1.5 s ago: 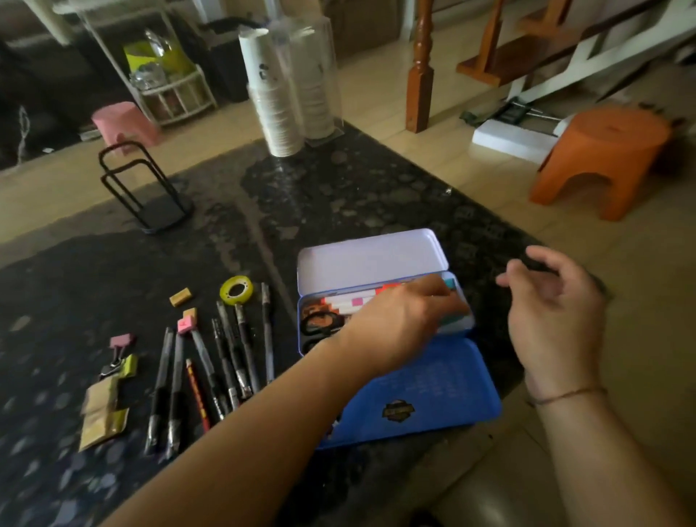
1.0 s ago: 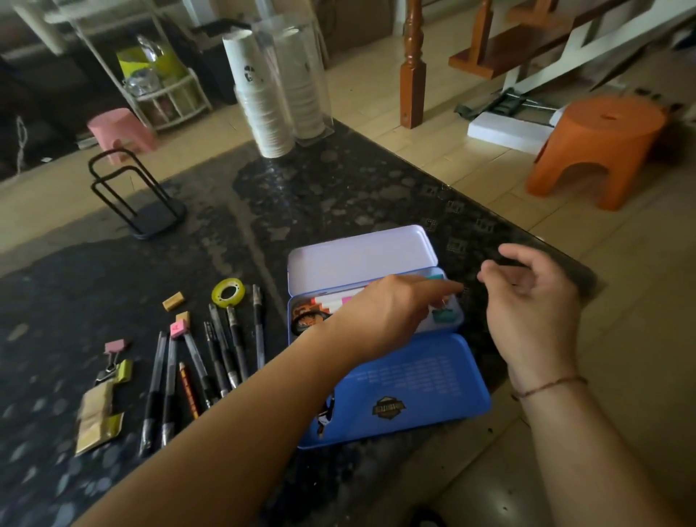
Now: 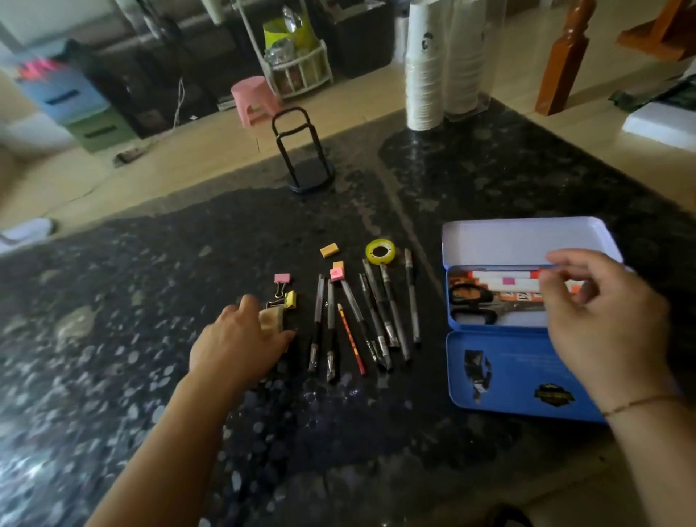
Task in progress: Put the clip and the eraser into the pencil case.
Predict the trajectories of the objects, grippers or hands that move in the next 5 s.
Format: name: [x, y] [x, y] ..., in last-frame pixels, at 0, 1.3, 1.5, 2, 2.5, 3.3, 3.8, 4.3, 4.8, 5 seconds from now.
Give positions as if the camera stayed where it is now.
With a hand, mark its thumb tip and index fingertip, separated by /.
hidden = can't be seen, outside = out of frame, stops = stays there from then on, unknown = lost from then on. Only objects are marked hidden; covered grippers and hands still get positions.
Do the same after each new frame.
tan eraser pack in clear wrap: [271, 321] [540, 310] [523, 310] [511, 314] [522, 315] stops
pink binder clip: [282, 280] [282, 280] [282, 280] [282, 280] hidden hidden [440, 246] [639, 284] [593, 303] [596, 302]
yellow binder clip: [289, 300] [289, 300] [289, 300] [289, 300] [288, 297] [285, 293] [404, 256] [544, 269] [548, 282] [569, 288]
left hand: [292, 330]/[259, 313] [515, 286]/[539, 274] [495, 289]/[519, 283] [487, 306]/[506, 305] [332, 279]/[342, 255] [296, 301]/[303, 287] [432, 261]/[442, 239] [580, 262]/[590, 266] [551, 282]/[570, 273] [579, 289]/[580, 278]
right hand: [548, 271]/[549, 254] [576, 306]/[587, 301] [564, 306]/[565, 315] [548, 307]/[533, 308] [548, 294]/[549, 278] [567, 280]/[567, 271] [594, 267]/[582, 245] [627, 285]/[637, 275] [593, 300]/[604, 285] [626, 280]/[622, 270]

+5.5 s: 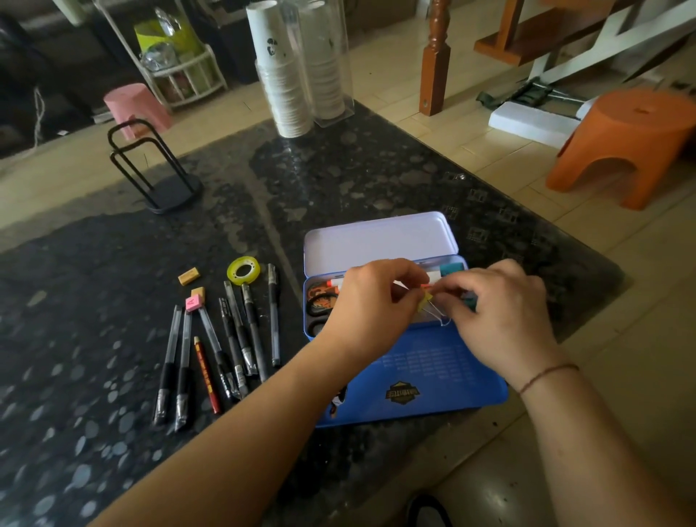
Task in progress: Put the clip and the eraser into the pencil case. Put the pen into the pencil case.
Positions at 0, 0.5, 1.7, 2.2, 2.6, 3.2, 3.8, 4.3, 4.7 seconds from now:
black gel pen: [274, 314] [274, 314] [274, 314] [274, 314] [274, 314] [261, 315] [331, 342] [369, 365] [369, 365]
left hand: [420, 288]/[430, 279] [418, 283]/[426, 275] [259, 330]/[258, 296] [461, 355]/[445, 300] [353, 291]/[342, 265] [264, 327]/[258, 330] [297, 326]/[302, 341] [242, 327]/[219, 333] [249, 327]/[229, 334]
right hand: [435, 296]/[431, 290] [453, 279]/[442, 267] [474, 294]/[452, 289] [484, 295]/[461, 291] [449, 289]/[439, 283] [389, 287]/[379, 278] [343, 353]/[349, 339] [402, 337]/[408, 318] [407, 322]/[411, 310]

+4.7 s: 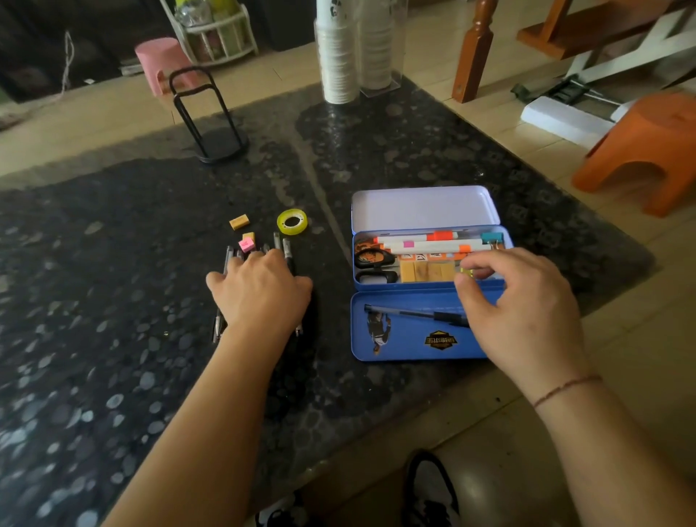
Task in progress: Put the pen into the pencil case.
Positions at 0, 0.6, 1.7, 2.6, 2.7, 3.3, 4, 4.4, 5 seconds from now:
black gel pen: [288, 256] [312, 256] [422, 295] stops
black gel pen: [277, 242] hidden [285, 263] [426, 337] stops
black gel pen: hidden hidden hidden [268, 281] [266, 284] [383, 274] [419, 321] stops
black gel pen: [271, 281] [271, 281] [271, 281] [271, 281] [271, 281] [271, 281] [268, 277] [413, 279] [404, 310]
left hand: [301, 271]/[280, 275] [292, 270]/[311, 246] [281, 281]/[269, 285] [294, 284]/[265, 280] [288, 284]/[262, 282] [365, 294]/[371, 276] [276, 282]/[256, 279] [399, 288]/[397, 285] [252, 275]/[243, 258]
right hand: [461, 272]/[463, 264] [453, 272]/[458, 251] [450, 300]/[459, 285] [482, 279]/[477, 260] [480, 278]/[476, 261] [478, 267]/[478, 251] [473, 270]/[474, 256] [475, 268]/[472, 252] [484, 265]/[481, 256]

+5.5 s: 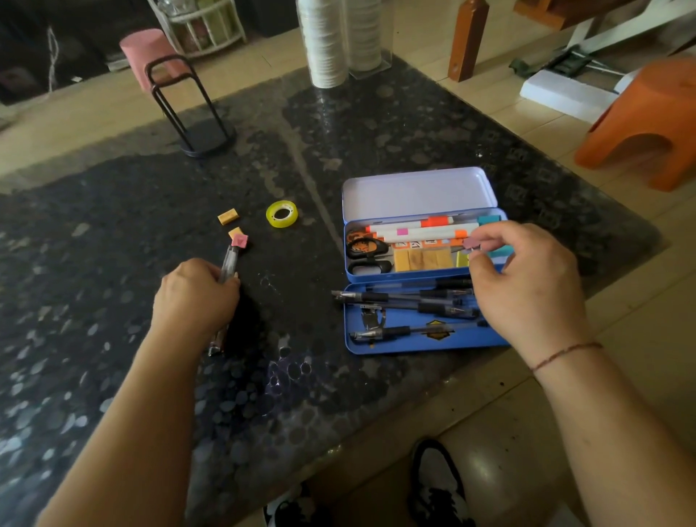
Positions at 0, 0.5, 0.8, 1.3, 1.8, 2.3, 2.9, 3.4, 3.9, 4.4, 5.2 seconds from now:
black gel pen: hidden hidden hidden hidden hidden hidden [419, 281] [444, 276] [415, 254] [412, 288] [412, 287]
black gel pen: [397, 299] [400, 299] [401, 299] [404, 299] [406, 297] [415, 304] [413, 313] stops
pair of black gel pens: [223, 293] [438, 291] [447, 304] [419, 323] stops
left hand: [232, 276]/[229, 284] [426, 304]/[436, 274] [449, 316]/[443, 273] [350, 293]/[350, 287] [363, 299]/[359, 288] [363, 312]/[366, 305] [366, 301]/[359, 290] [438, 279]/[452, 238] [396, 255]/[381, 217] [375, 290]/[376, 282] [378, 296]/[386, 292]
right hand: [473, 252]/[473, 239] [485, 220]/[478, 230] [483, 245]/[479, 242] [486, 274]/[494, 281] [476, 276]/[480, 286] [486, 279]/[478, 287] [468, 286]/[480, 277] [476, 220]/[476, 199] [436, 268]/[428, 254] [445, 292]/[443, 285] [460, 303]/[463, 299]

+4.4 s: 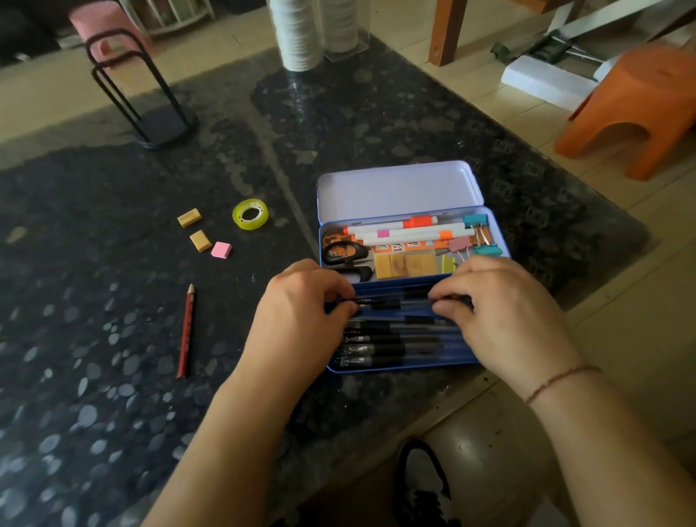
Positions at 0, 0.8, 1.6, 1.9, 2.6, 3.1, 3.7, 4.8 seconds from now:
black gel pen: [396, 327] [396, 327] [396, 327] [396, 327] [396, 327] [396, 327] [396, 327] [400, 215]
left hand: [354, 302]/[355, 293] [357, 308]/[366, 303] [349, 302]/[360, 303] [348, 303]/[359, 301] [347, 299]/[345, 298] [351, 321]/[344, 309] [320, 270]/[319, 276] [380, 272]/[409, 258]
right hand: [430, 302]/[427, 293] [446, 312]/[449, 308] [463, 315]/[457, 307] [450, 309]/[452, 300] [450, 291]/[454, 294] [451, 309]/[462, 309] [456, 335]/[453, 322] [435, 259]/[444, 212]

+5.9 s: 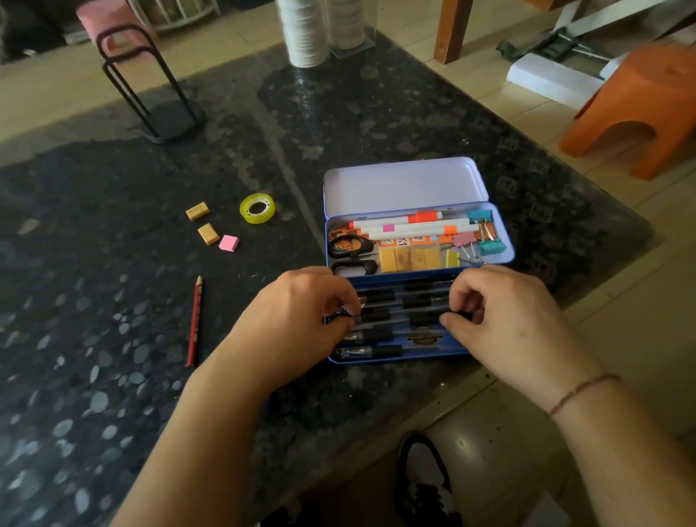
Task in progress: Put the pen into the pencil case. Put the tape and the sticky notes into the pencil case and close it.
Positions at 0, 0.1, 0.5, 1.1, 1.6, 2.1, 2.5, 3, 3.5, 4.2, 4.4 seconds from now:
black gel pen: [403, 351] [403, 351] [403, 351] [403, 351] [403, 351] [401, 346] [397, 344] [363, 345] stops
red pencil: [195, 322] [195, 322] [195, 322] [195, 322] [195, 322] [195, 322] [195, 322] [200, 361] [386, 304] [370, 356] [373, 353]
left hand: [354, 320]/[364, 310] [354, 323]/[365, 311] [368, 338]/[370, 322] [363, 340]/[360, 321] [355, 326]/[349, 322] [357, 343]/[349, 322] [359, 348]/[346, 328] [199, 281]/[196, 258] [364, 289]/[359, 282] [239, 235]/[222, 203] [286, 218]/[256, 185]
right hand: [438, 320]/[452, 314] [436, 321]/[452, 317] [460, 327]/[472, 331] [453, 325]/[474, 330] [456, 321]/[480, 334] [457, 324]/[489, 345] [450, 328]/[482, 343] [452, 274]/[462, 285] [403, 322]/[391, 309] [379, 347]/[380, 330] [379, 334]/[377, 316]

